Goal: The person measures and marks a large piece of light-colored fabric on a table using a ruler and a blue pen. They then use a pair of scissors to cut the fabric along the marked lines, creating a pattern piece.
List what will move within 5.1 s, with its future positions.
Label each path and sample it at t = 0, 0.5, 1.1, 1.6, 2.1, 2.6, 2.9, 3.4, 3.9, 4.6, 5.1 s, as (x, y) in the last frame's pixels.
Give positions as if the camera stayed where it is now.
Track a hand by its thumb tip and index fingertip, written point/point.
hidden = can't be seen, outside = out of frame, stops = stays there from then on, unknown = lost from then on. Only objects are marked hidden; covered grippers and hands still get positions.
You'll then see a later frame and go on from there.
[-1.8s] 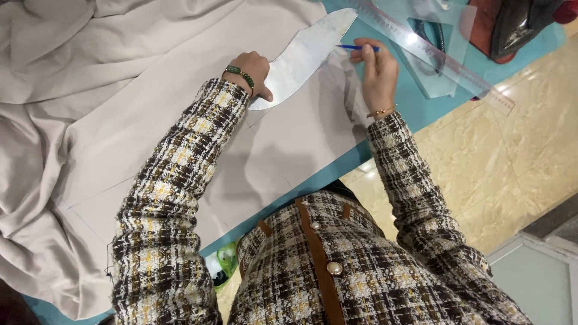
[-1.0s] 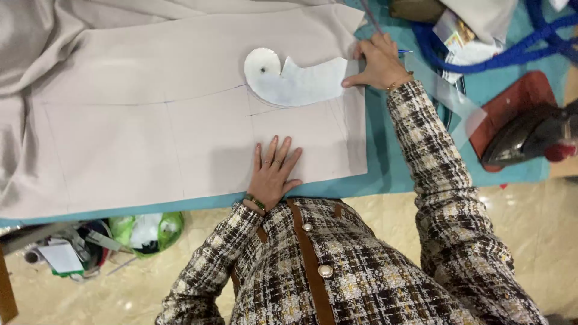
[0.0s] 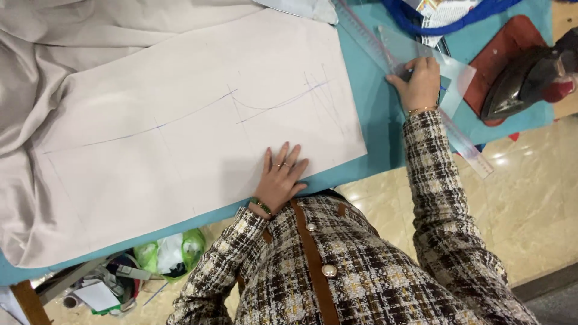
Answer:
long clear ruler with red markings: (411, 88) (412, 130) (330, 164) (404, 150) (455, 152) (477, 135) (481, 144) (480, 157) (455, 157) (453, 155) (404, 151)
folded light-colored cut fabric piece: outside outside outside outside outside outside outside outside outside outside (218, 142)
left hand: (307, 185)/(307, 158) (297, 190)/(302, 170) (313, 150)/(322, 148) (353, 79)/(356, 82) outside outside outside outside outside outside (183, 140)/(174, 127)
right hand: (386, 78)/(408, 69) (407, 125)/(409, 126) (343, 189)/(342, 191) (393, 162)/(386, 164) (434, 169)/(425, 170) (439, 155)/(429, 158) (442, 159)/(432, 162) (439, 170)/(429, 172) (435, 172)/(424, 173) (436, 170)/(426, 172) (392, 157)/(387, 157)

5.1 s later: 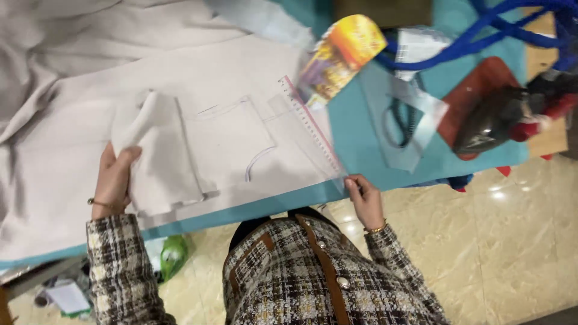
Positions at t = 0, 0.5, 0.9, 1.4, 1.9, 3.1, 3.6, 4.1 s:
long clear ruler with red markings: (341, 176) (273, 193) (251, 200) (250, 198) (249, 198) (256, 204) stops
folded light-colored cut fabric piece: (181, 152) (146, 173) (125, 178) stops
left hand: (138, 147)/(133, 133) (93, 183)/(60, 174) (206, 178)/(195, 149) (213, 173)/(204, 144) (212, 172)/(203, 145) (212, 171)/(203, 145) (212, 172)/(204, 145) (215, 174)/(207, 147)
right hand: (348, 181)/(343, 181) (284, 203)/(280, 189) (264, 214)/(258, 199) (262, 214)/(257, 198) (260, 214)/(255, 198) (266, 216)/(261, 200) stops

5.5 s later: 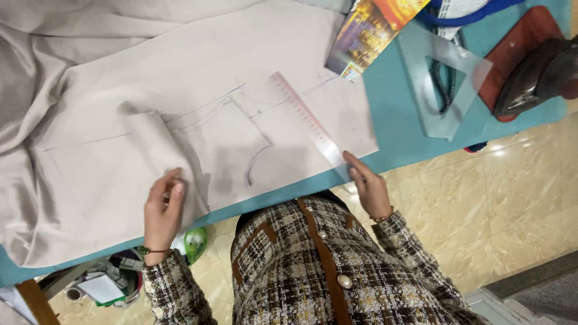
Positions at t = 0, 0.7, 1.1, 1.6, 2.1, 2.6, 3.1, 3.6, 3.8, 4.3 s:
long clear ruler with red markings: (341, 161) (426, 136) (497, 67) (384, 197) (384, 216) (385, 212) (386, 174) (382, 170) stops
folded light-colored cut fabric piece: (190, 158) (195, 157) (211, 149) (229, 8) stops
left hand: (178, 184)/(175, 173) (186, 174)/(181, 174) (185, 156)/(174, 143) (217, 6)/outside (349, 164)/(356, 138) (349, 163)/(353, 136) (337, 129)/(332, 99) stops
right hand: (351, 172)/(344, 156) (438, 144)/(433, 128) (505, 80)/(506, 62) (392, 206)/(386, 198) (383, 217)/(376, 213) (379, 195)/(379, 188) (375, 160)/(375, 153) (371, 163)/(376, 150) stops

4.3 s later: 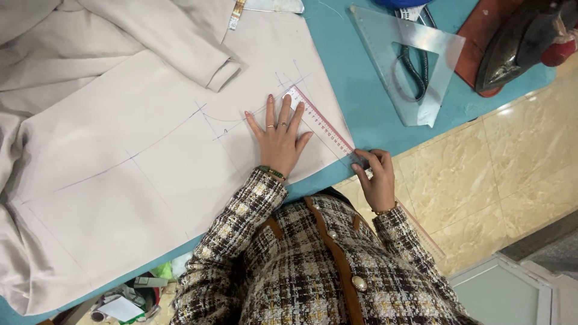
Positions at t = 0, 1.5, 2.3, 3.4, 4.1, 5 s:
blue pen: hidden (357, 133) (390, 152) (382, 211) stops
long clear ruler with red markings: (361, 170) (363, 168) (366, 170) (374, 210) stops
left hand: (312, 132)/(302, 104) (322, 126)/(302, 103) (322, 125)/(303, 103) (337, 171)/(333, 142) (332, 171)/(331, 142) (340, 171)/(331, 154)
right hand: (354, 165)/(357, 151) (355, 125)/(354, 128) (386, 141)/(377, 142) (370, 203)/(370, 205) stops

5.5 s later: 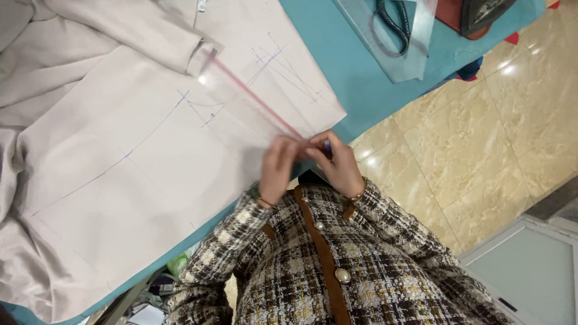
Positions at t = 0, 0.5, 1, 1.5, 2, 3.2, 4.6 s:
blue pen: (327, 147) (348, 111) (344, 113) (362, 107) (334, 98) (372, 132) hidden
long clear ruler with red markings: (296, 143) (280, 147) (266, 151) (274, 150) (272, 149) (242, 113) (287, 93)
right hand: (305, 150)/(308, 143) (335, 112)/(343, 108) (333, 113)/(337, 108) (368, 98)/(349, 100) (337, 97)/(326, 96) (374, 124)/(357, 126) (407, 153)/(394, 150)

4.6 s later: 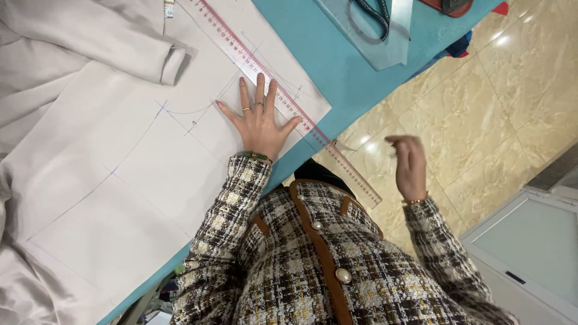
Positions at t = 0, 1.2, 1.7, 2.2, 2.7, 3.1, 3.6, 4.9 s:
blue pen: hidden (314, 108) (368, 129) (371, 96) (375, 55) (323, 86) (323, 93) (324, 84)
long clear ruler with red markings: (271, 93) (272, 94) (276, 97) (315, 76) (343, 27) stops
left hand: (299, 116)/(273, 81) (298, 116)/(273, 80) (298, 116)/(273, 81) (304, 124)/(280, 94) (318, 151)/(310, 122) stops
right hand: (399, 142)/(386, 140) (318, 108)/(307, 105) (356, 126)/(352, 138) (353, 117)/(355, 98) (388, 37)/(359, 41) (312, 88)/(319, 85) (311, 93)/(320, 93) (314, 79)/(322, 82)

